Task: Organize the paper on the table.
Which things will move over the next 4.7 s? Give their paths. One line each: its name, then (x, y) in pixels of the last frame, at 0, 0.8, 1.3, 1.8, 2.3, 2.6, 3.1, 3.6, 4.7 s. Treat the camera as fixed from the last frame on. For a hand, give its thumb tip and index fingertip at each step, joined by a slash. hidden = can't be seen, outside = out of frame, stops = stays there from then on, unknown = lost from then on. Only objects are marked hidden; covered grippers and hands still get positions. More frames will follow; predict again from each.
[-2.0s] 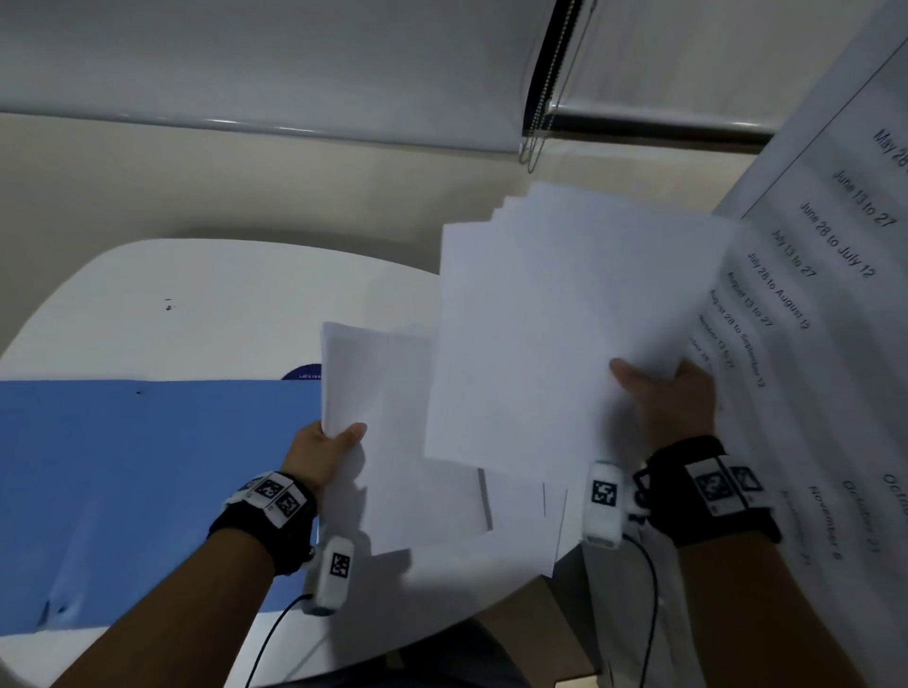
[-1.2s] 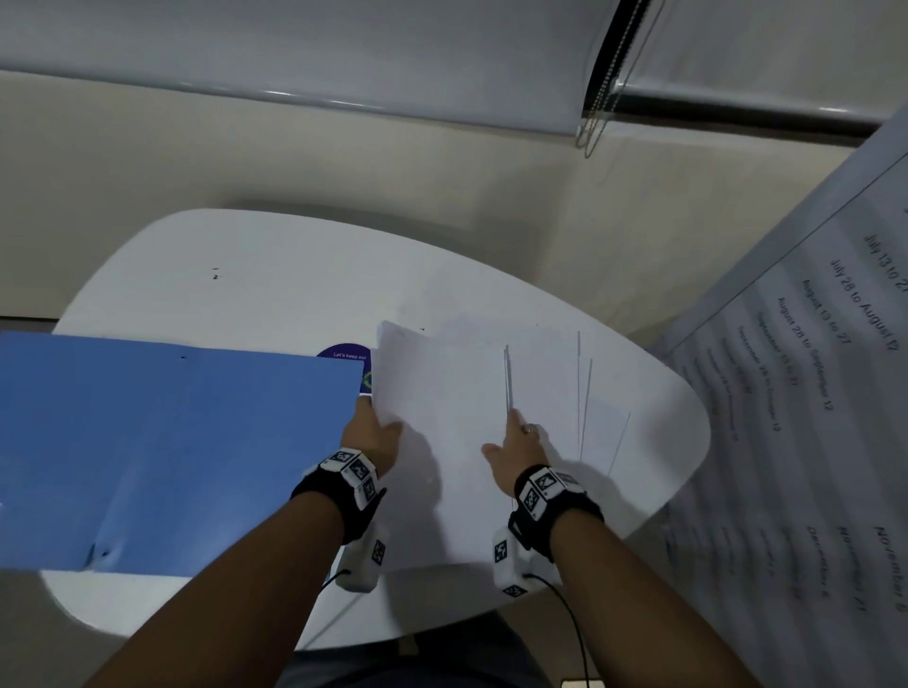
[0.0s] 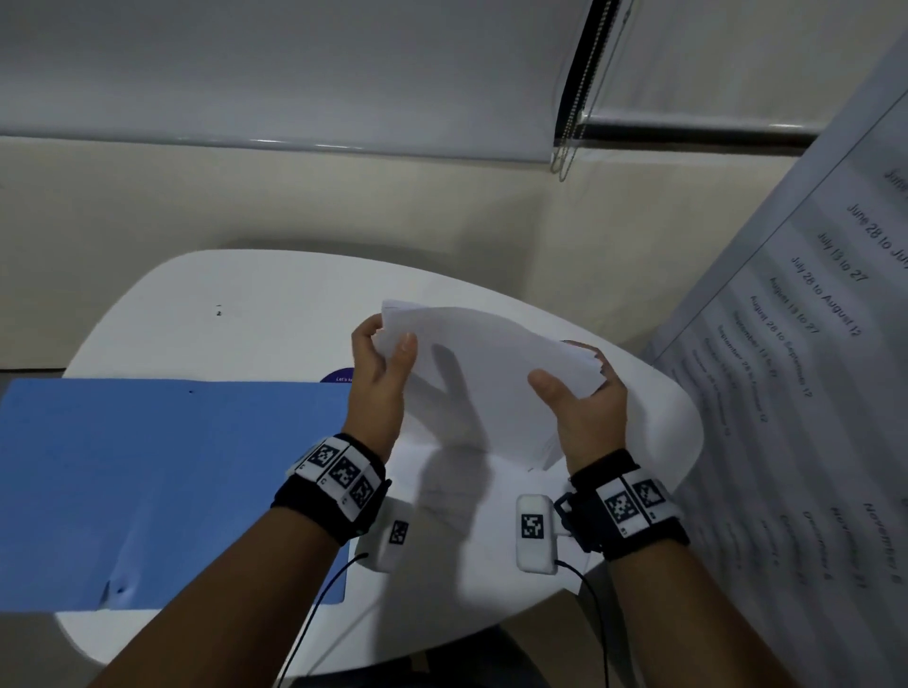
stack of white paper: (482, 386) (487, 387) (488, 389) (484, 389) (486, 388) (471, 378) (398, 417) (352, 399) (418, 459)
bunch of loose white sheets: (530, 418) (530, 418) (530, 418) (530, 418) (530, 418) (530, 418) (530, 418) (511, 420) (547, 354)
left hand: (408, 334)/(394, 318) (399, 322)/(402, 315) (406, 329)/(417, 338) (439, 353)/(426, 331) (445, 371)/(437, 361) (419, 382)/(410, 375) (358, 423)/(353, 414) (312, 413)/(310, 406) (388, 442)/(379, 440)
right hand: (527, 370)/(554, 349) (551, 361)/(559, 351) (556, 365)/(563, 353) (522, 382)/(542, 369) (518, 396)/(532, 388) (513, 378)/(520, 364) (527, 444)/(561, 434) (530, 448)/(573, 428) (627, 385)/(626, 386)

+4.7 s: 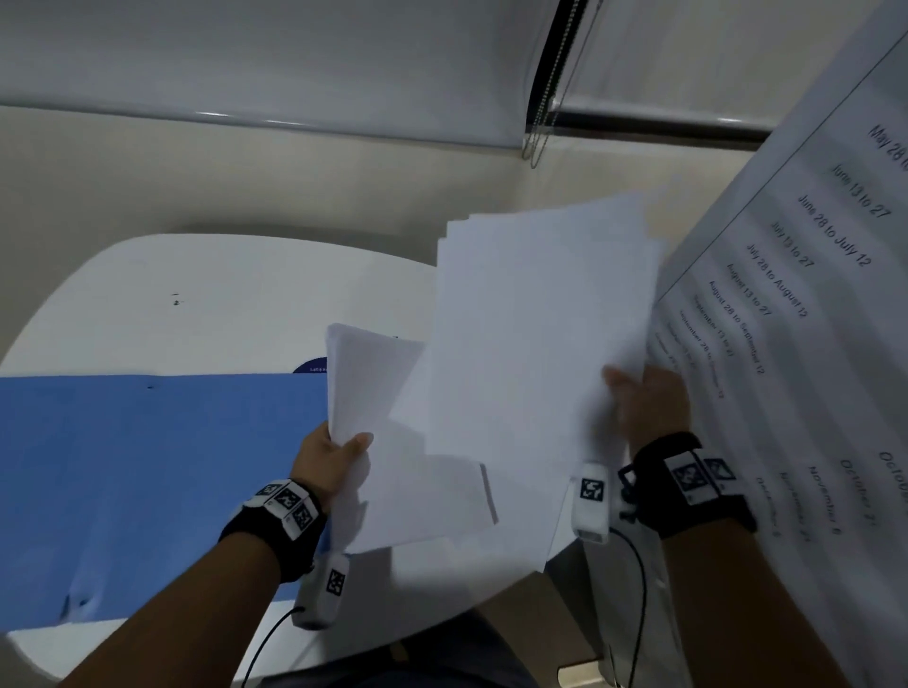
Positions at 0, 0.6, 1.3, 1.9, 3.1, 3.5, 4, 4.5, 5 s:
stack of white paper: (402, 447) (432, 453) (418, 439) (450, 371) (456, 364) (458, 365) (458, 360) (459, 368) (456, 379)
bunch of loose white sheets: (539, 338) (451, 451) hidden hidden hidden hidden hidden hidden hidden
left hand: (372, 432)/(361, 430) (356, 431)/(342, 433) (362, 427)/(355, 411) (392, 385)/(384, 358) (386, 308)/(377, 307) (397, 299)/(378, 300) (374, 295)/(376, 307) (418, 332)/(387, 305) (418, 365)/(406, 336)
right hand: (607, 366)/(606, 368) (517, 426)/(531, 395) (452, 423)/(492, 396) (487, 390)/(502, 366) (508, 330)/(527, 321) (528, 333)/(544, 321) (547, 318)/(539, 323) (501, 352)/(521, 335) (490, 382)/(511, 366)

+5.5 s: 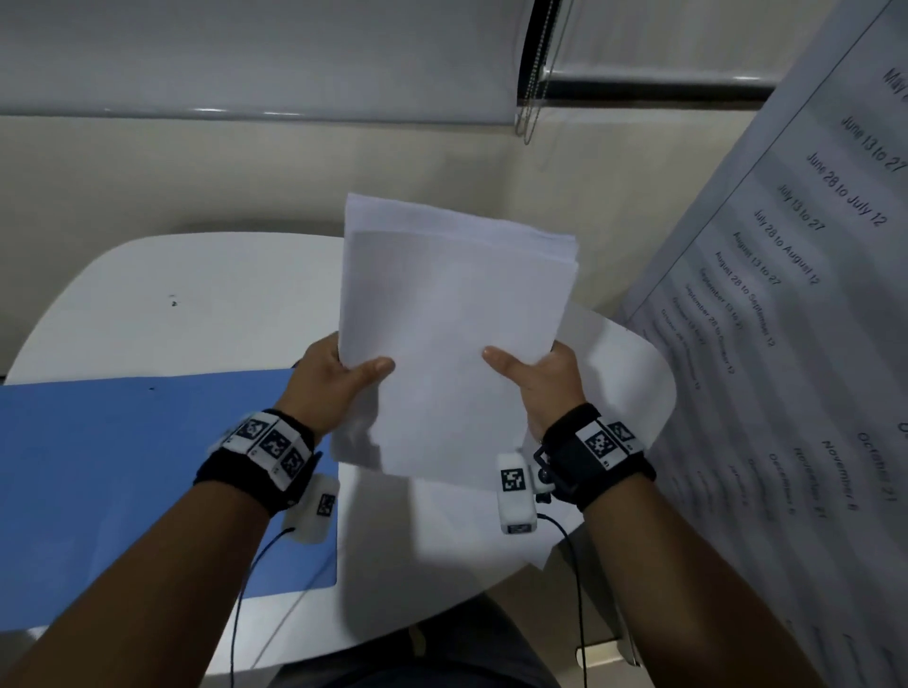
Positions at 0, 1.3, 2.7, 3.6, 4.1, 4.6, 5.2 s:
stack of white paper: (448, 345) (354, 384) (365, 441) (361, 403) (357, 398) (369, 404) (420, 442)
bunch of loose white sheets: hidden (510, 431) (462, 402) (377, 396) (373, 392) (382, 397) hidden
bunch of loose white sheets: hidden hidden hidden (519, 408) (516, 421) (564, 337) (437, 440)
left hand: (398, 358)/(384, 339) (317, 401)/(310, 387) (356, 434)/(348, 432) (311, 427)/(302, 403) (305, 423)/(296, 401) (320, 429)/(313, 405) (358, 421)/(330, 422)
right hand: (486, 350)/(498, 334) (525, 464)/(555, 461) (524, 407)/(533, 426) (504, 446)/(583, 432) (549, 418)/(569, 418) (604, 354)/(621, 353) (487, 425)/(510, 392)

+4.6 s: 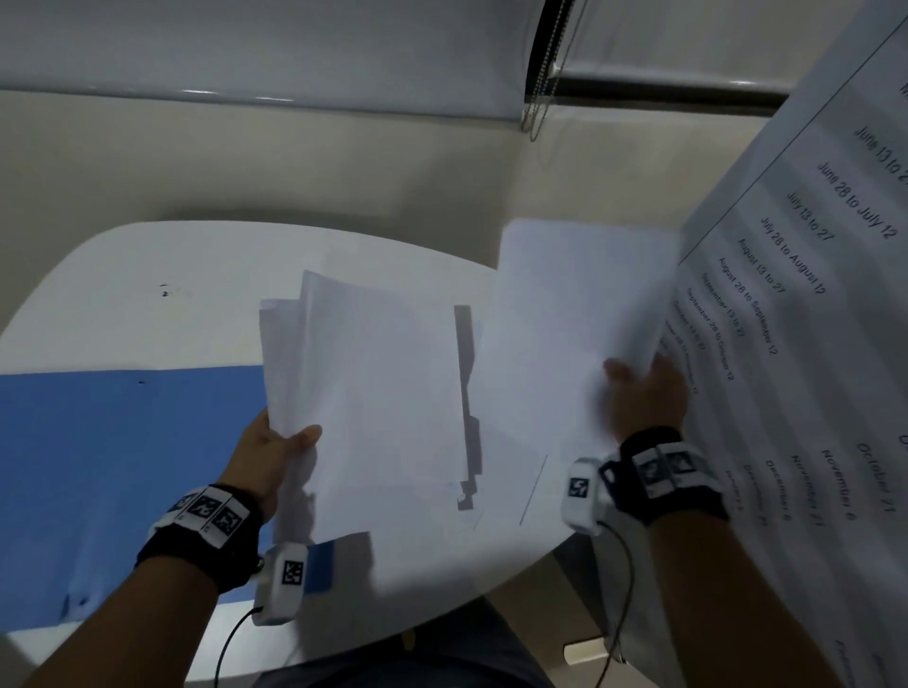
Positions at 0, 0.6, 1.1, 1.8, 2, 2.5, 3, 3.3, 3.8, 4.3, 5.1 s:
stack of white paper: (369, 404) (420, 443) (416, 408) (449, 357) (447, 354) (449, 350) (450, 357) (448, 366) (445, 368) (438, 350) (282, 359)
bunch of loose white sheets: (570, 340) (436, 442) hidden hidden hidden hidden hidden hidden hidden hidden hidden
left hand: (319, 430)/(312, 405) (357, 422)/(327, 422) (360, 425)/(350, 403) (364, 326)/(337, 292) (353, 276)/(355, 279) (351, 294)/(335, 269) (354, 298)/(361, 304) (358, 315)/(367, 323) (411, 374)/(388, 340) (398, 374)/(385, 346) (251, 401)/(247, 396)
right hand: (611, 359)/(627, 358) (488, 427)/(511, 394) (449, 419)/(465, 398) (494, 347)/(520, 321) (513, 312)/(522, 308) (523, 320)/(533, 299) (512, 319)/(525, 310) (508, 337)/(520, 332) (474, 377)/(495, 361) (473, 370)/(486, 355) (491, 436)/(549, 402)

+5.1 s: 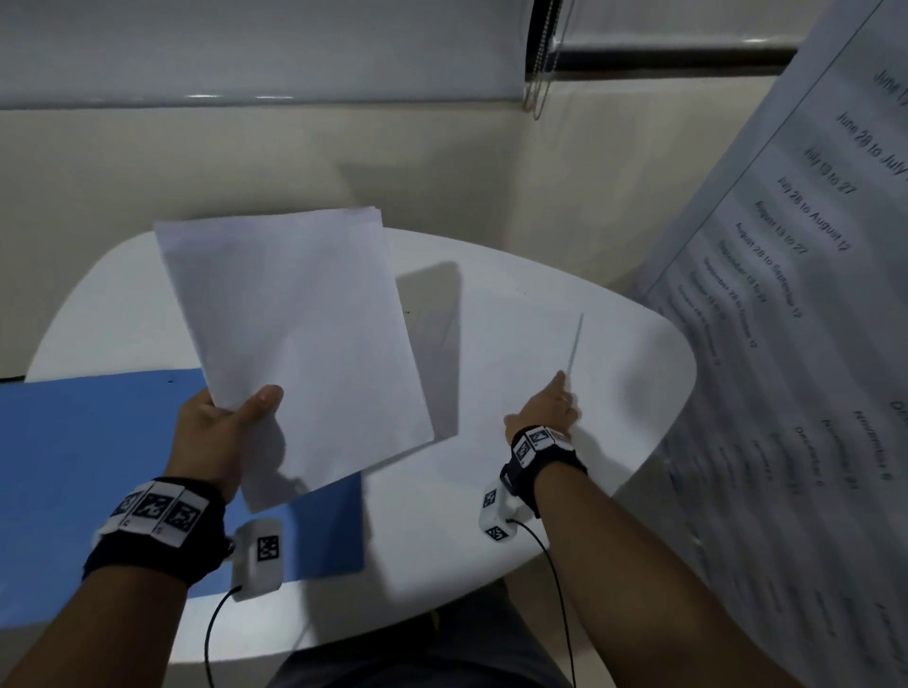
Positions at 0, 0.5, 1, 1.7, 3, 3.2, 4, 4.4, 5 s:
stack of white paper: (302, 348) (274, 351) (271, 359) (345, 389) (479, 280) (469, 330) (471, 332) stops
bunch of loose white sheets: (499, 383) (477, 389) (468, 390) (568, 277) hidden hidden hidden hidden hidden
left hand: (276, 389)/(271, 385) (247, 391)/(239, 387) (242, 397)/(233, 394) (311, 413)/(304, 405) (397, 342)/(392, 306) (402, 358)/(384, 331) (371, 274)/(364, 250) (394, 283)/(383, 275) (428, 330)/(400, 299)
right hand: (511, 416)/(567, 380) (484, 423)/(546, 396) (492, 434)/(528, 405) (601, 320)/(616, 309) (520, 312)/(536, 288) (507, 344)/(531, 333) (527, 302)/(545, 282) (558, 308)/(547, 286) (537, 296)/(545, 293)

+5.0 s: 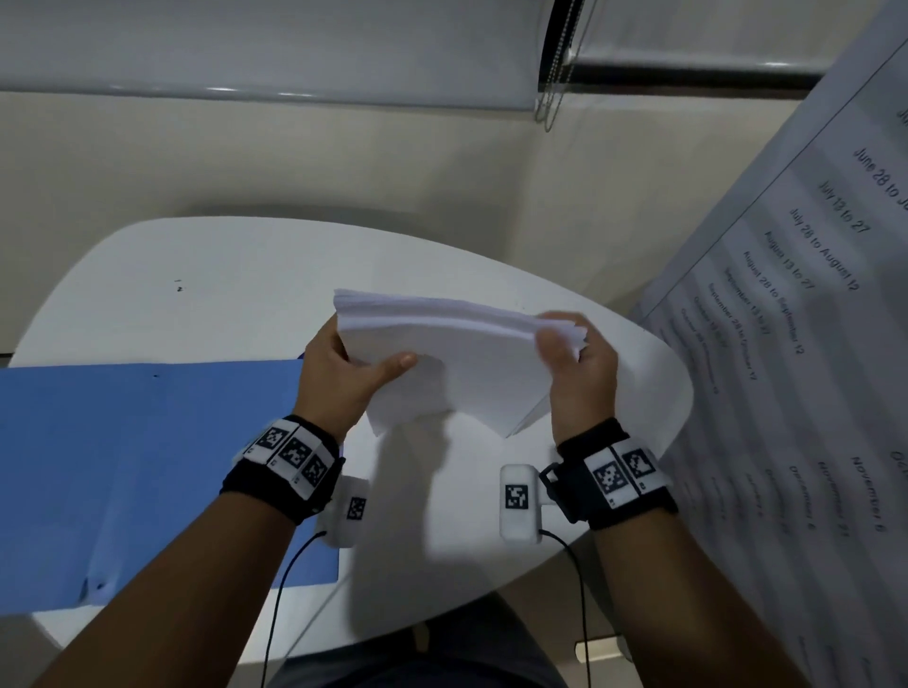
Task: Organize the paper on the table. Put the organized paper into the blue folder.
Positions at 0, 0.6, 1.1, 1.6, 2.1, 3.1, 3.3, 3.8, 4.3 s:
stack of white paper: (454, 360) (460, 356) (453, 357) (459, 363) (461, 358) (400, 412) (303, 447) (247, 478) (266, 471)
left hand: (413, 350)/(388, 315) (362, 267)/(384, 284) (409, 330)/(370, 292) (426, 361)/(406, 324) (428, 356)/(413, 340) (314, 416)/(321, 419) (213, 450)/(222, 453) (161, 491)/(165, 484) (194, 479)/(197, 477)
right hand: (527, 324)/(535, 321) (554, 305)/(529, 308) (515, 339)/(528, 326) (501, 355)/(536, 341) (495, 374)/(527, 374) (439, 399)/(440, 383) (357, 419)/(353, 409) (301, 462)/(322, 462) (331, 451)/(343, 466)

